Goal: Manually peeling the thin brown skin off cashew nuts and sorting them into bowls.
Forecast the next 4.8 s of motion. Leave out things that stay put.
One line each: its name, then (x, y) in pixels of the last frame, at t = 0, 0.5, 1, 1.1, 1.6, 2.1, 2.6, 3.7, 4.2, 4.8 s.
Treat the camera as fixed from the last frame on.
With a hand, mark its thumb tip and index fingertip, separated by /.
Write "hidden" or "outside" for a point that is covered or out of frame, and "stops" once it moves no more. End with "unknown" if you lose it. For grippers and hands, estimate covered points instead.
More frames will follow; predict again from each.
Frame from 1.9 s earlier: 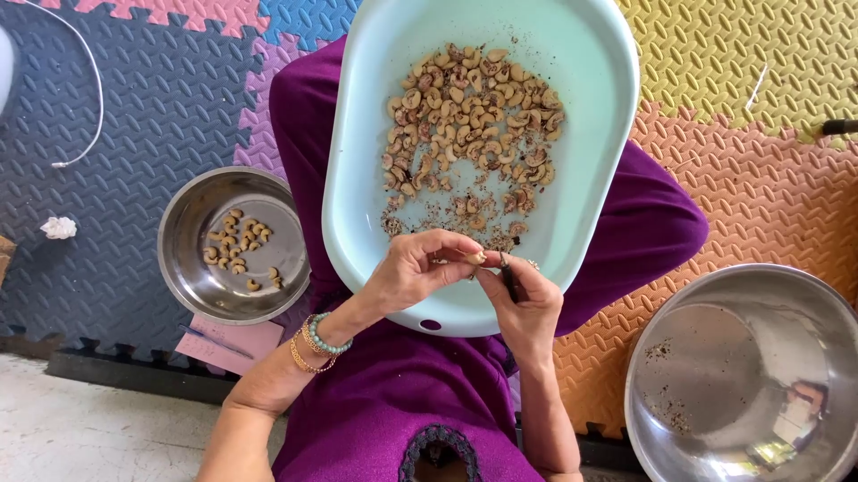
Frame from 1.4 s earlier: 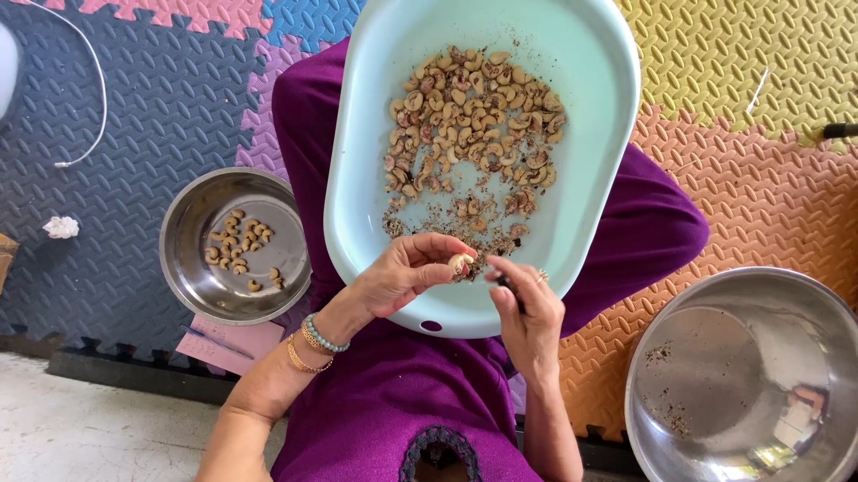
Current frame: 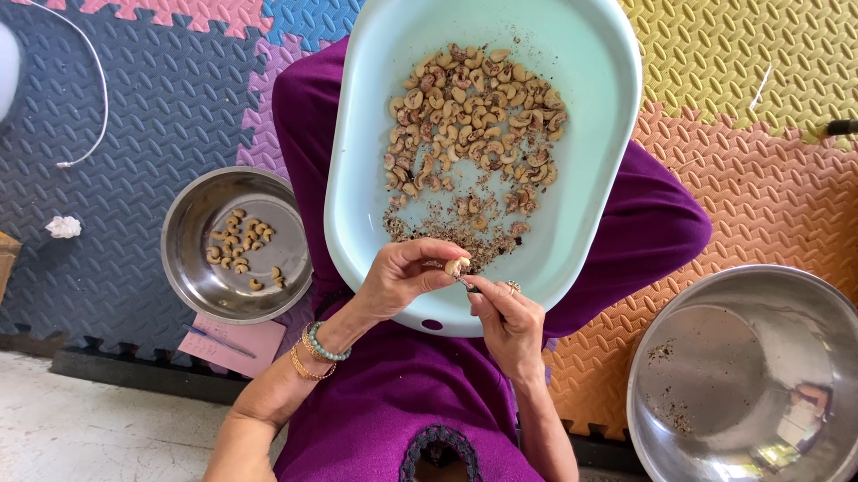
right hand: (476, 292)/(465, 279) (471, 294)/(460, 281) (478, 278)/(472, 261) (480, 288)/(475, 269) (476, 290)/(468, 274) (469, 293)/(461, 279) (471, 290)/(456, 279) (472, 283)/(468, 267) (477, 290)/(467, 275) (469, 287)/(456, 274)

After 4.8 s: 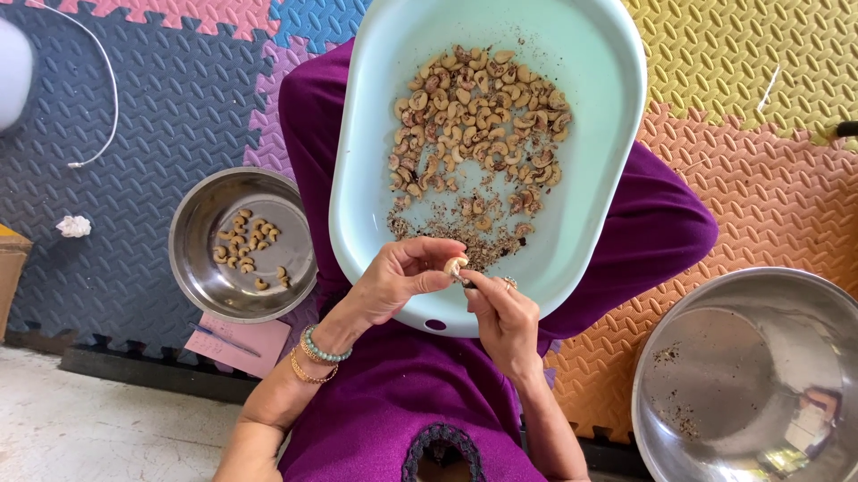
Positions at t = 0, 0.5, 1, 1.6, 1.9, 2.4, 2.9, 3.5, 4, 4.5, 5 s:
small black-handled knife: (471, 285) (467, 279) (466, 278) (489, 265) (476, 276) (471, 275) (477, 265) (473, 279) (473, 281) (468, 278) (466, 274)
left hand: (451, 280)/(459, 250) (439, 272)/(445, 244) (437, 255)/(442, 240) (448, 266)/(452, 251) (445, 256)/(448, 240) (448, 255)/(449, 241) (450, 268)/(454, 257) (445, 254)/(452, 241) (449, 262)/(458, 245) (443, 261)/(452, 242) (441, 261)/(451, 243)
right hand: (473, 287)/(460, 274) (471, 283)/(460, 269) (469, 283)/(463, 265) (489, 270)/(484, 253) (480, 280)/(474, 263) (476, 279)/(473, 261) (481, 265)/(480, 251) (477, 284)/(468, 268) (478, 286)/(467, 272) (472, 284)/(464, 267) (470, 277)/(467, 262)

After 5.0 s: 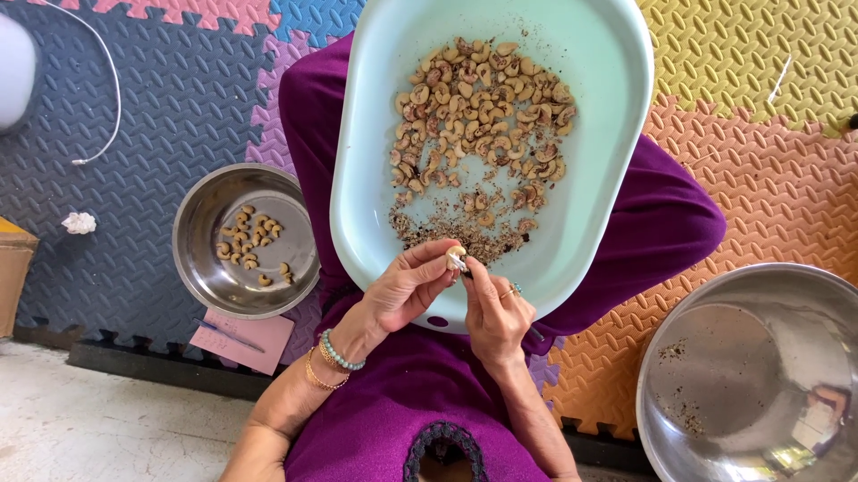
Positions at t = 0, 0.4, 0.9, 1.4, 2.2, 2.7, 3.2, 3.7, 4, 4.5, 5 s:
small black-handled knife: (468, 273) (476, 280) (478, 285) (475, 289) (471, 294) (471, 293) (474, 287) (491, 283) (504, 290) (509, 276) (520, 277)
cashew nut: (456, 254) (459, 262) (463, 268) (462, 270) (457, 278) (458, 277) (458, 279) (456, 270) (466, 272) (460, 277) (396, 281)
left hand: (443, 260)/(453, 241) (446, 264)/(460, 243) (453, 271)/(465, 250) (451, 275)/(464, 254) (448, 280)/(461, 259) (450, 280)/(465, 261) (450, 283)/(463, 262) (442, 275)/(460, 252) (466, 287)/(466, 261) (448, 280)/(466, 269) (396, 283)/(405, 263)
right hand: (472, 277)/(468, 261) (480, 284)/(470, 271) (484, 289)/(471, 277) (480, 292)/(468, 278) (478, 294)/(469, 280) (475, 293)/(470, 276) (480, 287)/(470, 273) (493, 287)/(482, 272) (480, 286)/(479, 267) (493, 282)/(488, 274) (505, 280)/(504, 264)

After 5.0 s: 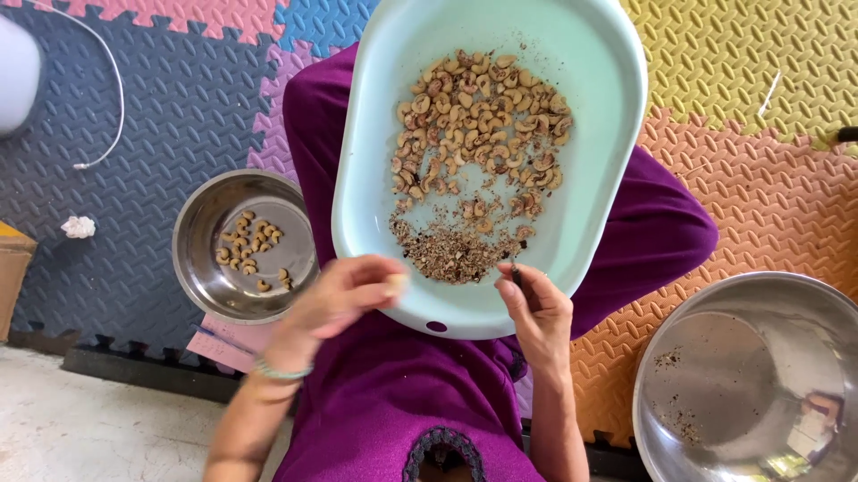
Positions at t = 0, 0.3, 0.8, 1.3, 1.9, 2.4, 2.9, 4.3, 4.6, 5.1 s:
small black-handled knife: (517, 281) (540, 276) (548, 276) (550, 271) (539, 254) (509, 278) (502, 281) (498, 272) (510, 290) (512, 287)
cashew nut: (395, 285) (375, 276) (339, 261) (301, 244) stops
cashew nut: hidden hidden hidden hidden (514, 240) (491, 251) (487, 256) (472, 252) (480, 261) (482, 260)
left hand: (395, 287)/(403, 268) (276, 273)/(255, 229) (497, 147)/(510, 139) (497, 154)/(510, 150) (505, 242)/(520, 233) (478, 251)/(493, 236) (476, 255)/(490, 240) (466, 255)/(475, 238) (471, 265)/(483, 248) (469, 263)/(474, 247)
right hand: (503, 284)/(501, 269) (534, 277)/(527, 258) (541, 281)/(535, 262) (544, 275)/(537, 256) (517, 256)/(527, 237) (510, 283)/(499, 265) (506, 287)/(497, 269) (497, 275)/(492, 259) (484, 273)/(489, 266) (486, 270)/(490, 269)

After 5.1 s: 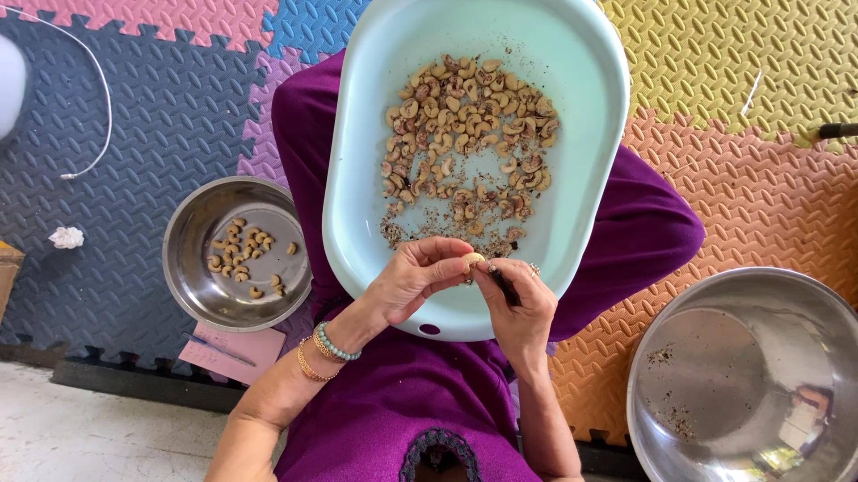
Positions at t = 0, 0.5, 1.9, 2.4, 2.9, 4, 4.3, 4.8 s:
small black-handled knife: (504, 285) (484, 275) (478, 268) (475, 267) (476, 261) (471, 268) (475, 263) (495, 274)
cashew nut: (475, 260) (465, 254) (462, 250) (461, 250) (457, 249) (458, 253) (456, 254) (466, 266)
right hand: (478, 270)/(483, 268) (489, 282)/(482, 263) (480, 275)/(473, 258) stops

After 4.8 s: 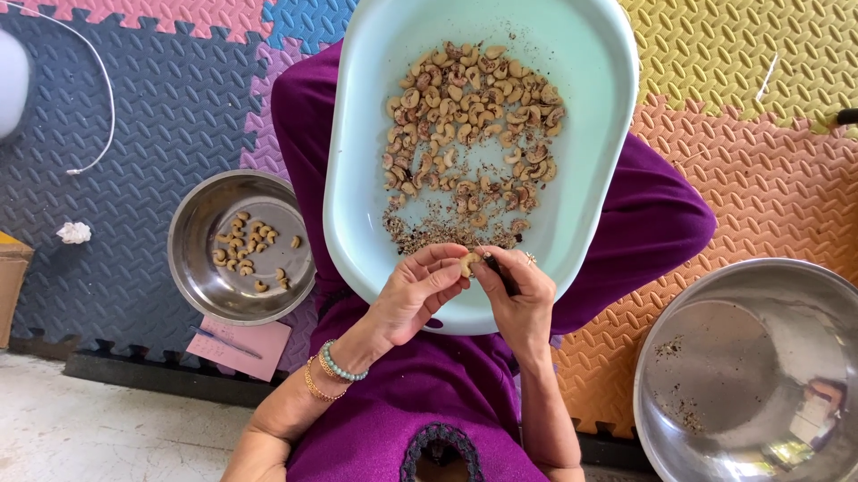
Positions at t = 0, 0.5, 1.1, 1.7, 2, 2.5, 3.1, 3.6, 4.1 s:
small black-handled knife: (499, 270) (501, 267) (503, 271) (504, 285) (471, 279) (469, 278) (468, 274) (474, 269) (466, 273)
cashew nut: (469, 262) (465, 271) (468, 272) (461, 269) (452, 254) (451, 255) (449, 256) (444, 255) (451, 246)
left hand: (455, 268)/(462, 249) (460, 275)/(465, 264) (458, 285)/(460, 265) (456, 284)/(469, 257) (447, 269)/(457, 240) (449, 273)/(455, 245) (447, 271)/(452, 241) (439, 268)/(447, 243) (450, 265)/(448, 232)
right hand: (475, 264)/(479, 250) (476, 264)/(478, 268) (484, 274)/(487, 256) (479, 277)/(479, 273) (476, 284)/(464, 275) (473, 283)/(465, 271) (471, 279)/(465, 266) (479, 275)/(474, 261) (468, 277)/(460, 266)

